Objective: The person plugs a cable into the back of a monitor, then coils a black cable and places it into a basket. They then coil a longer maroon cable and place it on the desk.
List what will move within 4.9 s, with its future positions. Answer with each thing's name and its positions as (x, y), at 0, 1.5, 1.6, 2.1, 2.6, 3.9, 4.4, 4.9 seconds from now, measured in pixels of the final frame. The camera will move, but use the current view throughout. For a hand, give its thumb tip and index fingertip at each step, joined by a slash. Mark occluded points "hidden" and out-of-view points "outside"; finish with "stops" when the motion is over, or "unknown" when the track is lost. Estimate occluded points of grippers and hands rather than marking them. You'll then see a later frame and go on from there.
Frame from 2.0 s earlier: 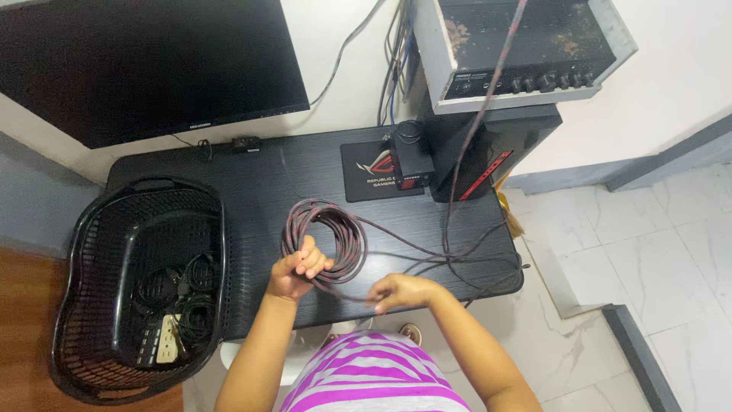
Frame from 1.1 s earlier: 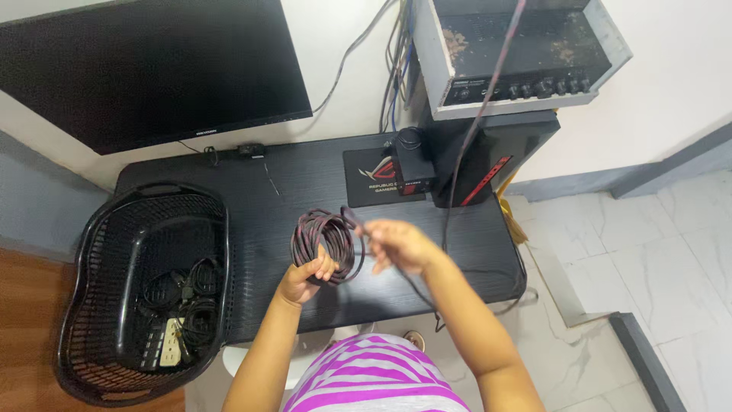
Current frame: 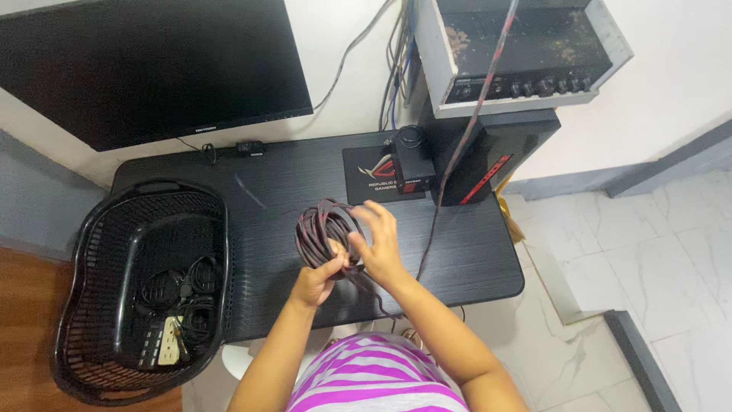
long maroon cable: (329, 237) (360, 256) (358, 253) (335, 238) (333, 245) (327, 236) (331, 237) (316, 236)
left hand: (340, 261)/(338, 253) (341, 277)/(346, 273) (335, 269)/(342, 264) (307, 247)/(313, 245) (304, 259)/(310, 256) (300, 241)/(306, 239) (304, 245)/(310, 238) (302, 255)/(304, 246)
right hand: (349, 239)/(356, 217) (367, 240)/(355, 229) (378, 231)/(361, 218) (411, 298)/(414, 298) (438, 209)/(434, 217) (391, 263)/(376, 249) (400, 279)/(399, 284) (412, 205)/(423, 214)

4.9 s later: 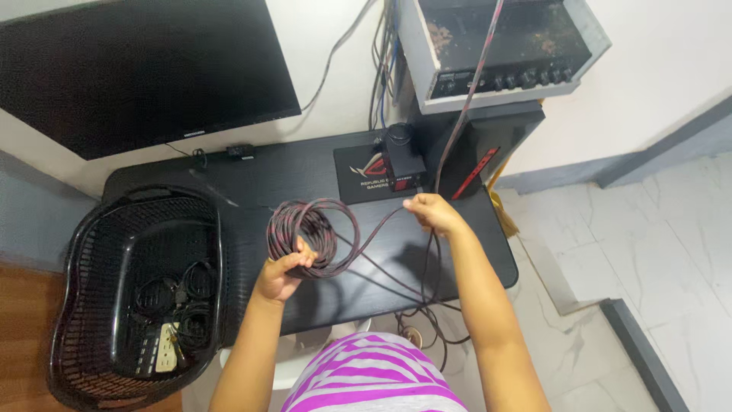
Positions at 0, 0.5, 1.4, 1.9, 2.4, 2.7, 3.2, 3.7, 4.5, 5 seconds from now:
long maroon cable: (311, 238) (329, 238) (337, 247) (339, 250) (333, 237) (330, 252) (339, 259) (355, 230) (350, 244) (353, 228)
left hand: (297, 257)/(299, 248) (348, 261)/(347, 259) (323, 273)/(323, 263) (318, 280)/(319, 268) (347, 270)/(353, 254) (301, 264)/(310, 261) (342, 271)/(339, 271) (349, 244)/(334, 204) (344, 246)/(346, 220) (338, 234)/(331, 206)
right hand: (405, 203)/(416, 212) (361, 183)/(374, 180) (350, 207)/(345, 194) (345, 240)/(347, 209) (358, 227)/(359, 214) (387, 228)/(377, 206) (344, 247)/(324, 231) (372, 212)/(367, 196) (357, 244)/(348, 203) (369, 223)/(364, 205)

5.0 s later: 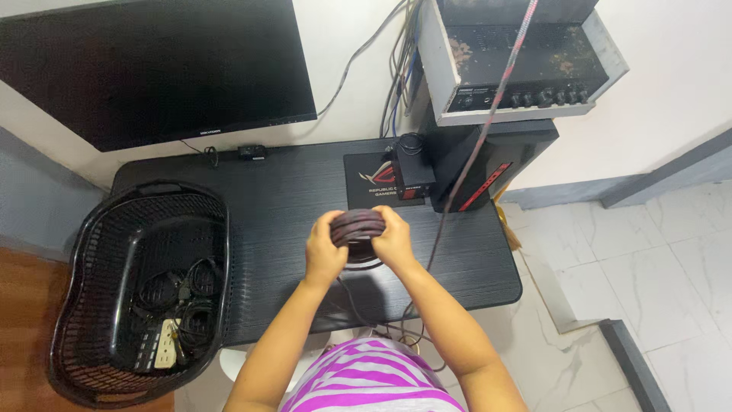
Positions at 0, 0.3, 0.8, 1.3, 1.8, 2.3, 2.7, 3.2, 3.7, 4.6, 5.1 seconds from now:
long maroon cable: (359, 235) (362, 237) (348, 219) (320, 207) (291, 211) (323, 216) (324, 223) (305, 225) (313, 215) (323, 230) (277, 218)
left hand: (343, 240)/(338, 212) (346, 234)/(338, 205) (329, 221)/(325, 201) (309, 219)/(296, 208) (275, 220)/(257, 206) (313, 228)/(287, 211) (320, 241)/(296, 217) (295, 239)/(271, 214) (303, 228)/(283, 205) (307, 244)/(293, 213) (270, 232)/(246, 210)
right hand: (375, 230)/(371, 212) (374, 233)/(374, 219) (367, 233)/(386, 191) (361, 277)/(365, 276) (425, 219)/(433, 232) (326, 240)/(325, 219) (330, 252)/(326, 236) (390, 214)/(399, 209) (348, 273)/(345, 279) (367, 227)/(371, 239) (382, 262)/(383, 274)

